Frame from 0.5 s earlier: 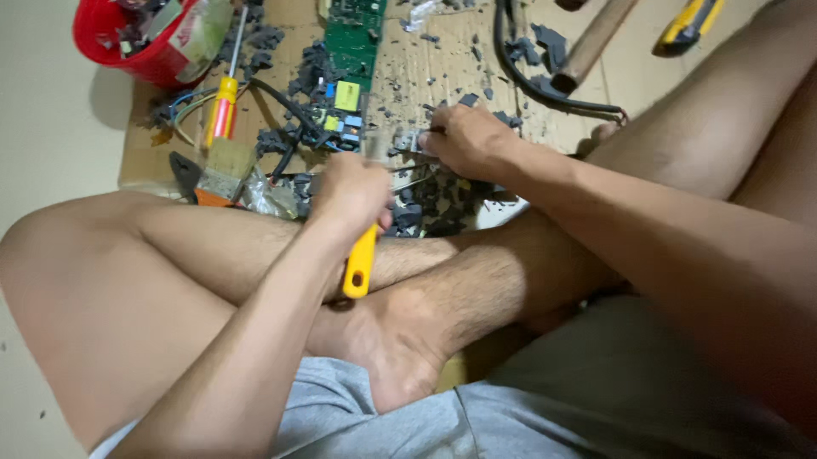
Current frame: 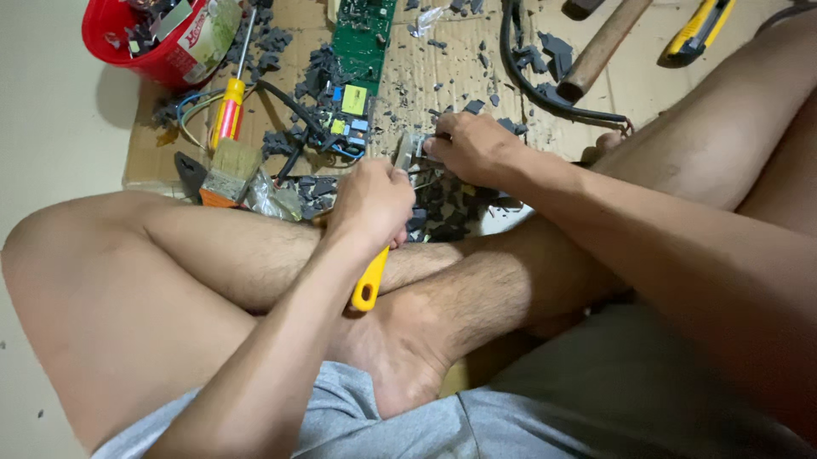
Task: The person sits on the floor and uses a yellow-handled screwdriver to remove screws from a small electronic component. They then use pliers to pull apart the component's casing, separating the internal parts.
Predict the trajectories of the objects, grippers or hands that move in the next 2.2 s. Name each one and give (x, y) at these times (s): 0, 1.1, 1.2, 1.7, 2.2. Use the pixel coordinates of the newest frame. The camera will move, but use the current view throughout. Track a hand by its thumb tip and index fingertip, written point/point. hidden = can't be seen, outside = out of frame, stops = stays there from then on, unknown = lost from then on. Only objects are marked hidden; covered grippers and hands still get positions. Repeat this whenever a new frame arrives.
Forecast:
left hand: (405, 172)/(415, 209) (390, 164)/(400, 188) (391, 167)/(401, 188) (386, 170)/(382, 174) (402, 169)/(410, 182)
right hand: (435, 133)/(438, 134) (430, 145)/(434, 139) (429, 144)/(433, 138) (430, 141)/(423, 125) (430, 145)/(431, 138)

